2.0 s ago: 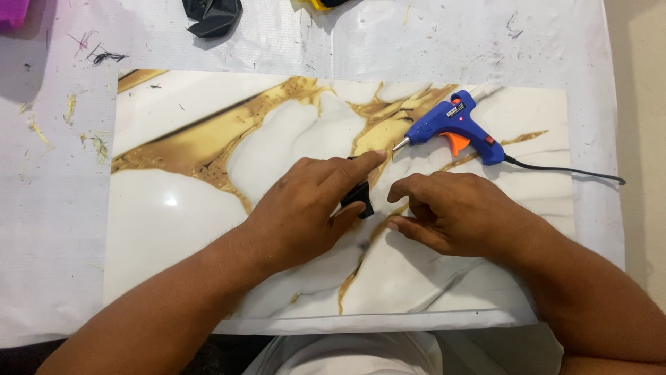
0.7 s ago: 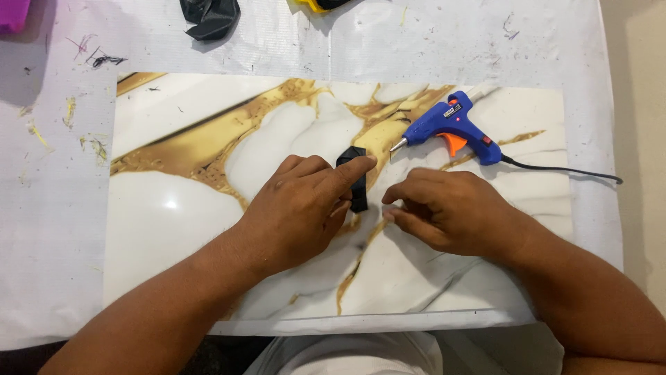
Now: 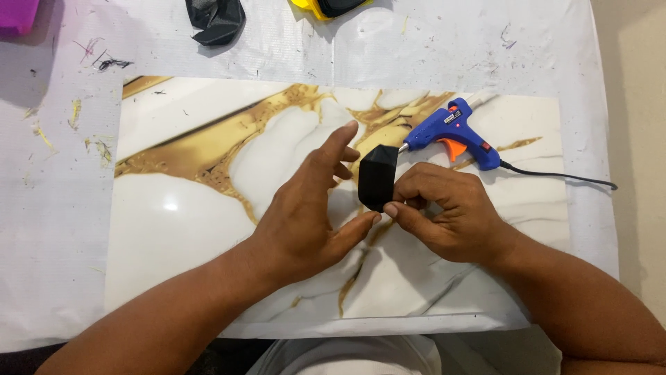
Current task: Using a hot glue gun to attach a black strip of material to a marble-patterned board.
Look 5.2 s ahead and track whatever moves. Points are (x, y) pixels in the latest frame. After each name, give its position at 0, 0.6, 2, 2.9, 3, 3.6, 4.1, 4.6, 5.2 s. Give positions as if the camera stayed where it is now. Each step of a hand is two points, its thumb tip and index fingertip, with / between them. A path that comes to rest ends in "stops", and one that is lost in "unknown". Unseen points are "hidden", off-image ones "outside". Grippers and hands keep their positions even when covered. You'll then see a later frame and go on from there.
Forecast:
folded black ribbon petal: (377, 178) (363, 183) (368, 184) (368, 186) (368, 187) (364, 184) (359, 186) (358, 184) (365, 187)
left hand: (375, 216)/(347, 129) (365, 217)/(365, 134) (365, 218)/(369, 136) (365, 216)/(373, 138) (366, 216)/(372, 138) (369, 220)/(371, 138) (363, 213)/(376, 143) (366, 212)/(370, 139) (370, 215)/(380, 149)
right hand: (388, 205)/(396, 206) (395, 195)/(397, 204) (380, 209)/(399, 212) (389, 208)/(396, 215) (389, 206)/(398, 214) (384, 212)/(390, 211) (395, 211)/(390, 209) (398, 194)/(402, 203) (382, 210)/(389, 212)

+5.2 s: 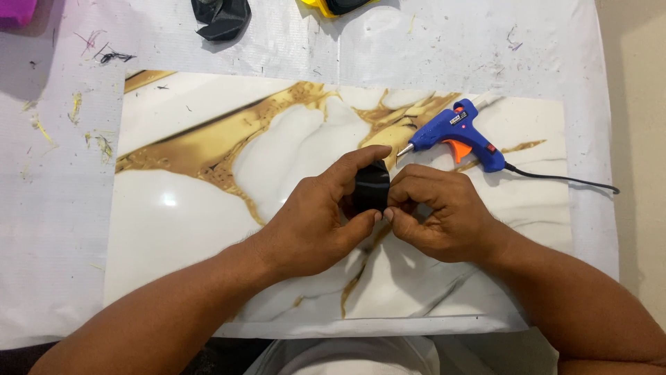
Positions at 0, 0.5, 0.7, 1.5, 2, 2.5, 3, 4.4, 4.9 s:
right hand: (388, 210)/(395, 212) (398, 190)/(411, 209) (386, 207)/(394, 208) (393, 205)/(398, 210) (393, 199)/(390, 196) (396, 205)/(398, 207) (401, 206)/(402, 207) (407, 188)/(406, 198) (390, 199)/(403, 203)

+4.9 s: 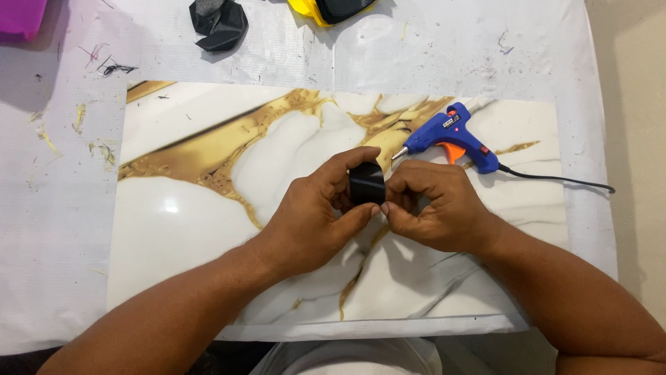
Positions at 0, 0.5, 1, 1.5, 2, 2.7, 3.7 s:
folded black ribbon petal: (366, 183) (355, 171) (284, 105) (259, 67) (234, 30) stops
flat black ribbon strip: hidden outside outside outside outside (362, 75) (345, 223)
left hand: (373, 211)/(376, 152) (363, 197)/(372, 161) (287, 125)/(307, 103) (308, 23)/outside (358, 14)/outside (361, 82)/outside (339, 243)/(347, 221)
right hand: (385, 202)/(397, 206) (393, 192)/(395, 195) (382, 199)/(387, 203) (380, 211)/(386, 211) (380, 220)/(383, 218) (381, 207)/(390, 203) (429, 163)/(477, 126)

